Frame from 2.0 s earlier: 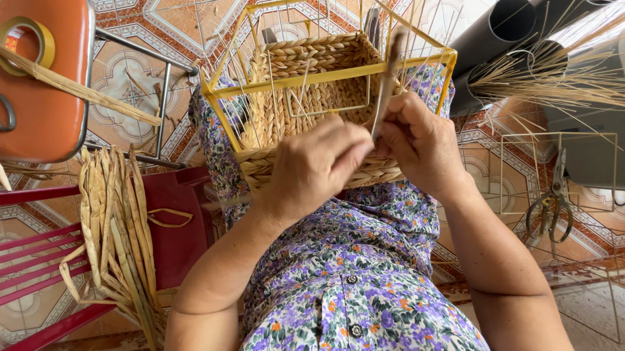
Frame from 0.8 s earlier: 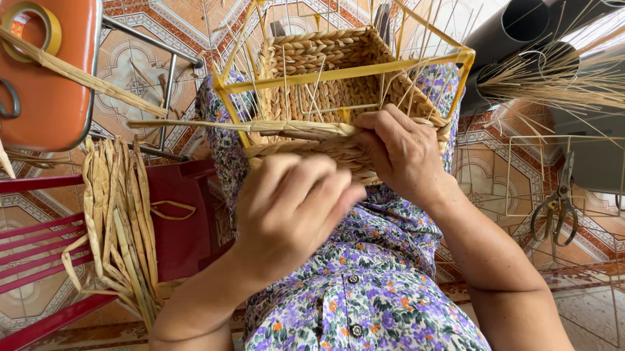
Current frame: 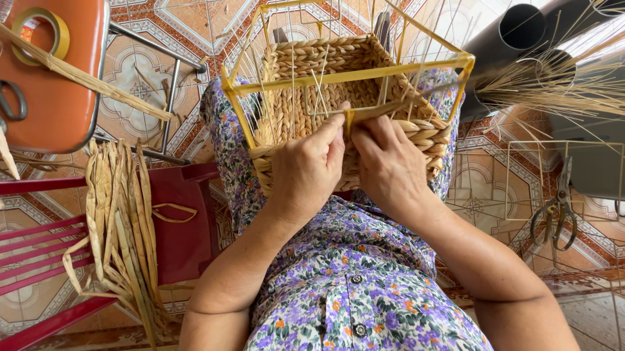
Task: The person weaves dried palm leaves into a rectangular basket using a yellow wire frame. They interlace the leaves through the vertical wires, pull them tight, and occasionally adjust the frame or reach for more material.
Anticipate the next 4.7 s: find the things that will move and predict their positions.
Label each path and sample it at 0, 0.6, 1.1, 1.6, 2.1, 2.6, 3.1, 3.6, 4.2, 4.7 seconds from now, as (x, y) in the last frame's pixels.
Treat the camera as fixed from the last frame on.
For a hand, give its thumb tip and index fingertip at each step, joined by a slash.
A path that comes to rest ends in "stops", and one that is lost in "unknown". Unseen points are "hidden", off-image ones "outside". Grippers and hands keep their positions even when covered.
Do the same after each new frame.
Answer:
woven basket with yellow wire frame: (337, 107) (334, 109) (337, 108) (340, 105) (348, 105) (347, 106) (349, 104) (348, 103) (362, 107) (386, 99)
medium-length dried leaf strip: (405, 101) (429, 96) (378, 112) (246, 188) (257, 161) (252, 171) (207, 191) (282, 175) (350, 161) (350, 161)
short dried leaf strip: (321, 165) (334, 182) (341, 178) (341, 178) (341, 178) (359, 159) (327, 124) (318, 133) (305, 134) (292, 136)
left hand: (340, 132)/(345, 111) (325, 133)/(328, 132) (331, 156)/(314, 169) (240, 178)/(242, 187) (336, 263)/(306, 191) (346, 186)/(332, 158) (317, 151)/(300, 138) (346, 161)/(344, 146) (268, 168)/(259, 152) (149, 199)/(135, 200)
right hand: (364, 148)/(354, 130) (376, 136)/(380, 115) (446, 140)/(444, 132) (401, 152)/(395, 134) (400, 137)/(395, 126) (367, 133)/(354, 115) (346, 139)/(345, 121) (351, 131)/(345, 123) (406, 125)/(411, 113) (505, 138)/(483, 143)

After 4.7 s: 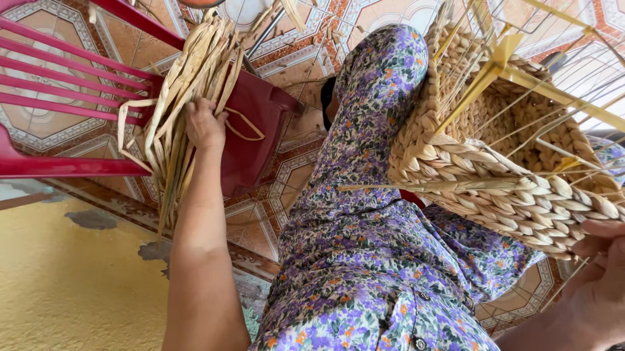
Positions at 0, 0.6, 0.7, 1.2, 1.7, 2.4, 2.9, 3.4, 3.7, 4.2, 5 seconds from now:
medium-length dried leaf strip: (435, 185) (435, 185) (435, 185) (435, 185) hidden hidden hidden (411, 76) (382, 113) (358, 129) (330, 130)
short dried leaf strip: (493, 156) (493, 156) (493, 156) (493, 156) (524, 189) (475, 158) (481, 161) hidden hidden hidden hidden
long dried leaf strip with thin bent tip: (200, 107) (347, 146) (368, 205) (361, 169) (357, 148) (345, 171) (452, 173) (339, 183) (325, 178) (436, 193) (332, 130)
left hand: (224, 103)/(213, 96) (299, 160)/(301, 154) (350, 206)/(354, 192) (471, 246)/(503, 212) (492, 185)/(500, 178) (465, 201)/(494, 174) (434, 177)/(445, 164) (448, 180)/(458, 164) (464, 169)/(474, 156) (436, 168)/(438, 155) (456, 183)/(464, 167)
right hand: (619, 257)/(590, 247) (527, 246)/(536, 210) (517, 255)/(531, 213) (487, 242)/(492, 226) (502, 194)/(522, 202) (509, 174)/(520, 178) (474, 190)/(496, 169) (488, 174)/(502, 168) (491, 177)/(501, 174) (483, 177)/(481, 171) (452, 171)/(465, 159)

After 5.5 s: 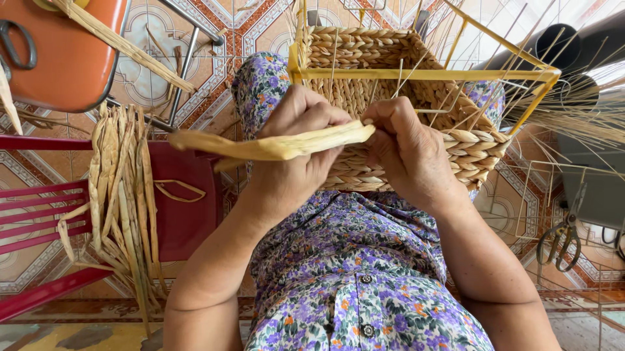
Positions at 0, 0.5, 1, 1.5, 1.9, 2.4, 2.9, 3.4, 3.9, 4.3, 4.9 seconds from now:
medium-length dried leaf strip: (232, 163) (334, 160) (311, 141) (287, 123) (288, 128) (273, 141) (270, 138) (306, 155) (280, 172) stops
long dried leaf strip with thin bent tip: (273, 148) (296, 147) (251, 156) (274, 157) (292, 157) (314, 158) (268, 156) (254, 65) (252, 90) (326, 125) (258, 87)
left hand: (346, 132)/(347, 125) (320, 162)/(298, 128) (321, 182)/(333, 137) (332, 149)/(321, 123) (338, 154)/(338, 138) (280, 152)/(255, 125) (258, 169)/(250, 151) (309, 161)/(301, 153) (298, 117)/(312, 102) (267, 106)/(276, 99) (205, 112)/(204, 116)
right hand: (372, 130)/(372, 118) (352, 145)/(346, 137) (367, 128)/(373, 118) (344, 130)/(346, 123) (344, 128)/(346, 121) (337, 130)/(345, 120) (307, 159)/(309, 139) (329, 129)/(335, 115) (330, 147)/(316, 124) (361, 145)/(346, 133) (419, 145)/(408, 142)

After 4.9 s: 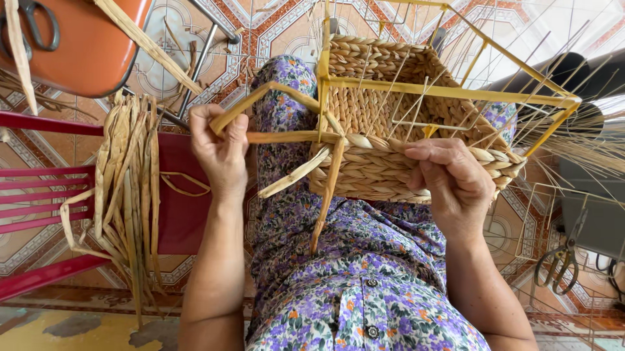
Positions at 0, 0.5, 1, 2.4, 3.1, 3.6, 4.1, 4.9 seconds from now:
woven basket with yellow wire frame: (410, 117) (410, 115) (413, 118) (426, 119) (361, 103) (364, 93) (358, 95) (359, 98)
medium-length dried leaf strip: (295, 175) (295, 175) (295, 175) (317, 102) (480, 101) (483, 98) (490, 86) (472, 108)
long dried leaf strip with thin bent tip: (273, 90) (233, 134) (358, 178) (358, 178) (358, 178) (358, 178) (420, 157) (367, 194)
left hand: (222, 110)/(221, 113) (151, 110)/(181, 111) (297, 118)/(297, 86) (284, 102)/(294, 102) (257, 98)/(234, 77) (251, 111)/(216, 72) (448, 122)/(452, 112) (427, 130)/(423, 125)
right hand: (425, 157)/(415, 154) (422, 159)/(412, 156) (411, 166)/(404, 164) (333, 120)/(335, 121) (490, 120)/(493, 117) (475, 128)/(477, 113) (469, 114)/(475, 109) (480, 112)/(484, 105)

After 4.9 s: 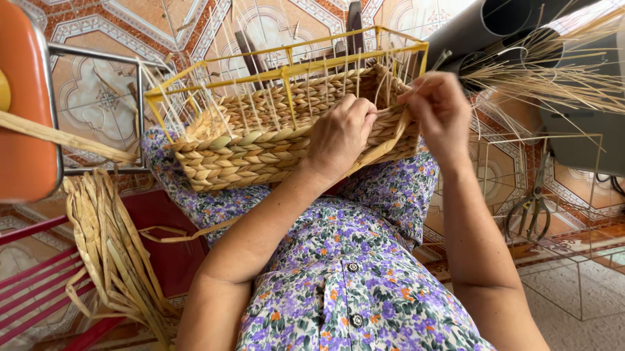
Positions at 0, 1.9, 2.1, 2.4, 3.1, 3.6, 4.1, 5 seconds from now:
woven basket with yellow wire frame: (293, 119) (344, 99) (344, 97) (344, 103) (295, 125) (295, 125) (299, 118) (299, 116)
long broad dried leaf strip: hidden hidden hidden (117, 224) (285, 167) (253, 177) (268, 167) (272, 172)
left hand: (375, 119)/(370, 115) outside (86, 219)/(72, 216) (108, 214)/(107, 210) (266, 185)/(257, 169) (373, 161)/(375, 140) (397, 111)/(394, 104) (398, 118)/(393, 111)
right hand: (416, 93)/(417, 86) (474, 75)/(466, 91) (473, 77)/(463, 87) (472, 81)/(460, 85) (378, 159)/(375, 134) (384, 148)/(380, 143) (413, 109)/(421, 105) (415, 117)/(419, 115)

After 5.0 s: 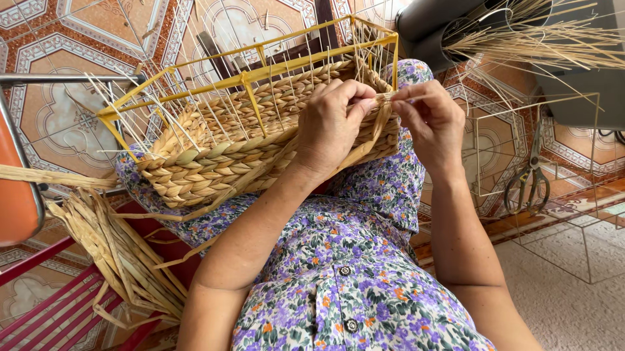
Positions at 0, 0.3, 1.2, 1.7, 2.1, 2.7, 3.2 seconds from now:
long dried leaf strip with thin bent tip: (352, 158) (352, 158) (201, 226) (207, 219) (315, 180) (325, 157) (203, 209)
long broad dried leaf strip: (254, 175) (254, 168) (229, 185) (236, 175) (288, 134) (249, 153) (249, 191)
left hand: (374, 104)/(368, 96) (376, 106)/(369, 100) (345, 128)/(347, 111) (366, 114)/(359, 102) (357, 107)/(362, 93) (330, 114)/(317, 102) (341, 116)/(343, 103)
right hand: (391, 100)/(395, 97) (389, 111)/(394, 109) (370, 109)/(368, 95) (367, 92)/(372, 88) (374, 90)/(375, 87) (364, 102)/(361, 98) (379, 82)/(381, 77)

